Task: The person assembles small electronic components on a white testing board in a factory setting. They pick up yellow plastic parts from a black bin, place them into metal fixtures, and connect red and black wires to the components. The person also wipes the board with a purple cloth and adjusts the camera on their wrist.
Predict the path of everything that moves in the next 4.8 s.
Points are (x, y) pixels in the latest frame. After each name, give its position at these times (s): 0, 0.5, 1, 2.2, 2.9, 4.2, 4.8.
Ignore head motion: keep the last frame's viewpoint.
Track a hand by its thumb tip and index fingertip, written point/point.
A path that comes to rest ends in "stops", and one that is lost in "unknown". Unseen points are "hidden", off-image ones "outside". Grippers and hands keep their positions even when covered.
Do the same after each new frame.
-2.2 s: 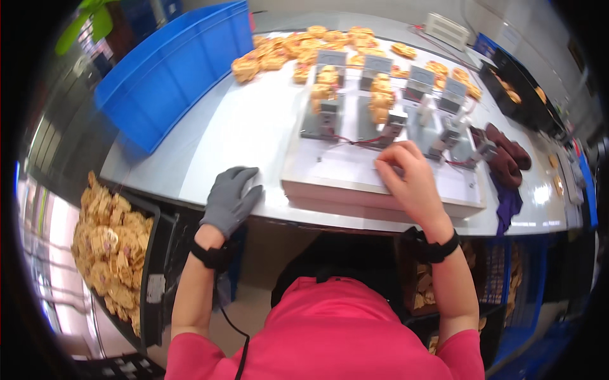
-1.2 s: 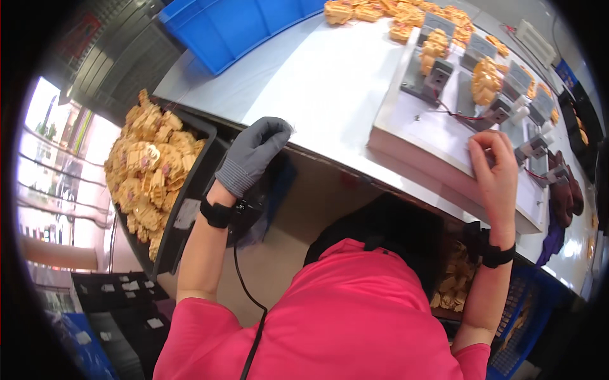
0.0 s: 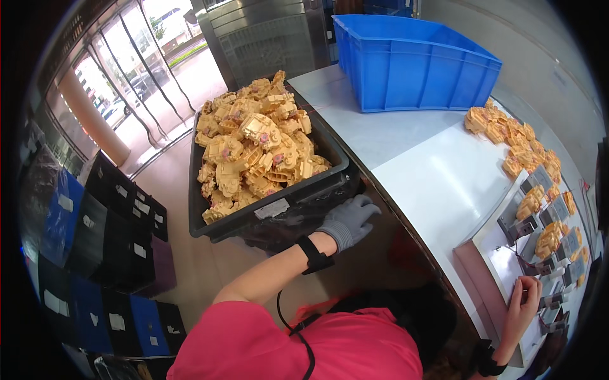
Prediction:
yellow plastic gearbox: (512, 167) (512, 167) (512, 167) (512, 167) (503, 166) (565, 221) (573, 233)
left hand: (376, 219)/(376, 211) (439, 210)/(449, 186) (461, 226)/(467, 204) (450, 230)/(460, 215) (491, 175)/(499, 158) (546, 229)/(553, 207) (576, 200)/(566, 221)
right hand: (521, 285)/(521, 284) (521, 287)/(521, 286) (520, 290)/(521, 288) (518, 311)/(524, 305) (513, 310)/(520, 306) (542, 310)/(554, 299) (542, 312)/(549, 301)

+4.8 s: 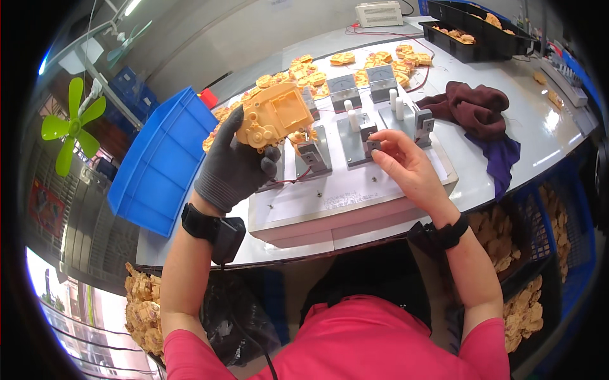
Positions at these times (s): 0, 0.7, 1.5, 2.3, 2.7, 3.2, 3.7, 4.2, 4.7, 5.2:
yellow plastic gearbox: (274, 115) (339, 105) (354, 124) (351, 116) stops
left hand: (237, 110)/(272, 116) (326, 111)/(340, 97) (340, 137)/(365, 110) (241, 240)/(238, 228) (242, 225)/(248, 215) (243, 230)/(243, 216) (243, 225)/(244, 214) stops
right hand: (376, 158)/(372, 141) (373, 161)/(373, 148) (369, 161)/(367, 147) (374, 180)/(380, 176) (369, 183)/(373, 179) (374, 185)/(378, 180) stops

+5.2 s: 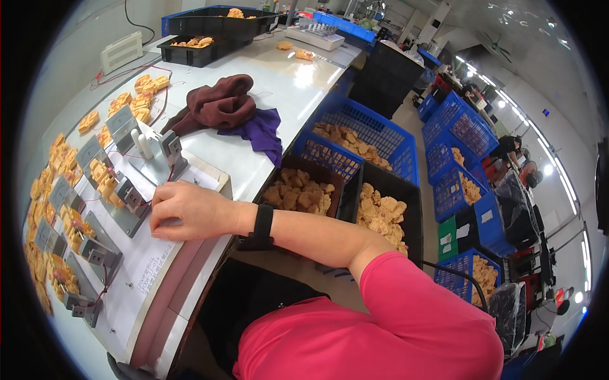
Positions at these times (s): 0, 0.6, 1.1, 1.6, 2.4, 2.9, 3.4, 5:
right hand: (162, 234)/(161, 230) (168, 228)/(165, 223) (168, 228)/(165, 223) (168, 227)/(165, 222) (166, 229)/(164, 224) (166, 229)/(164, 224) (167, 229)/(164, 224) (166, 221)/(165, 218)

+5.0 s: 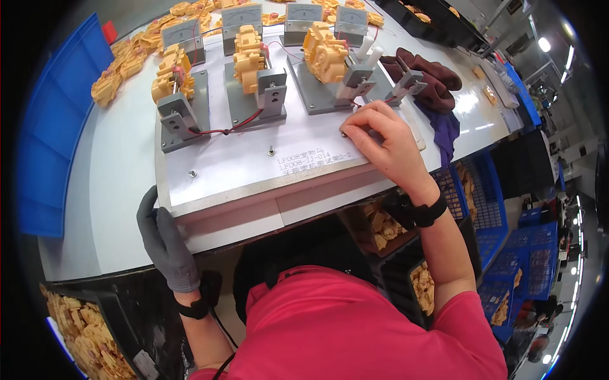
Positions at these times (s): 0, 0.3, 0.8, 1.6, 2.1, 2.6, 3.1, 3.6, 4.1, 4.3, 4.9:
purple cloth: (444, 131) (444, 131) (444, 131) (444, 131) (444, 131) (444, 131) (444, 131) (444, 131) (462, 122) (482, 142) (365, 156)
left hand: (159, 212)/(155, 191) (160, 212)/(157, 189) (171, 210)/(162, 187) (175, 208)/(161, 189) (175, 209)/(158, 190) (193, 174)/(187, 166) (183, 176)/(179, 170) (175, 174)/(171, 170) (180, 174)/(176, 164) stops
right hand: (351, 131)/(351, 128) (353, 130)/(351, 123) (289, 151)/(285, 139) (289, 153)/(287, 145) (288, 153)/(286, 141) (288, 146)/(287, 136) (285, 148)/(288, 143) (419, 108)/(427, 89) (491, 115)/(483, 110) (524, 119)/(510, 116) (381, 158)/(374, 141)

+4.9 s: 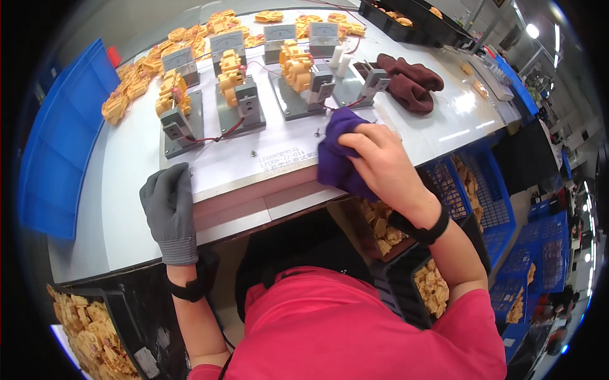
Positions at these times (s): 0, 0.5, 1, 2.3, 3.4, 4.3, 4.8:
purple cloth: (341, 154) (302, 133) (295, 135) (300, 151) (195, 66) (221, 113) (233, 129)
left hand: (184, 180)/(181, 169) (186, 182)/(184, 169) (190, 179)/(186, 168) stops
right hand: (355, 154)/(345, 139) (334, 61)/(334, 40) (256, 59)/(260, 50) (281, 112)/(280, 113) outside/(211, 13) (221, 98)/(223, 78) (228, 95)/(230, 102)

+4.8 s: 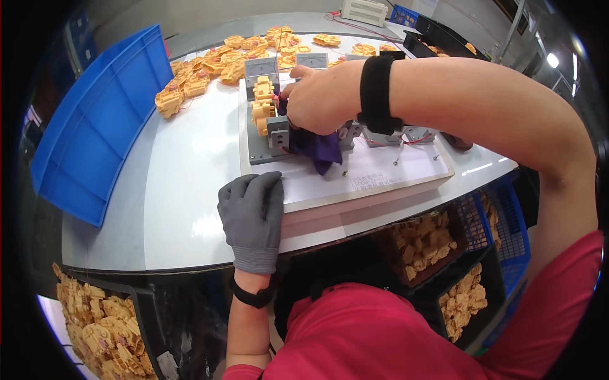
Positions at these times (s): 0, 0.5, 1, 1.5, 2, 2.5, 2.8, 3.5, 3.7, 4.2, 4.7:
purple cloth: (317, 145) (343, 216) (423, 111) (355, 117) (357, 117) (373, 138) (377, 163) (543, 182) (527, 171) (504, 136) (444, 60)
left hand: (277, 187)/(274, 175) (279, 185)/(276, 174) (273, 185)/(271, 174) (270, 187)/(267, 176) (273, 192)/(272, 181) (273, 189)/(273, 178) (270, 187)/(268, 177) (262, 187)/(261, 176) (257, 186)/(256, 176) (253, 189)/(247, 180) (249, 200)/(247, 189)
right hand: (316, 112)/(313, 119) (364, 263)/(359, 256) (454, 16)/(433, 8) (360, 100)/(342, 89) (364, 95)/(346, 94) (380, 120)/(366, 128) (399, 180)/(386, 184) (574, 98)/(560, 91) (557, 108)/(546, 100) (548, 86)/(539, 64) (473, 15)/outside

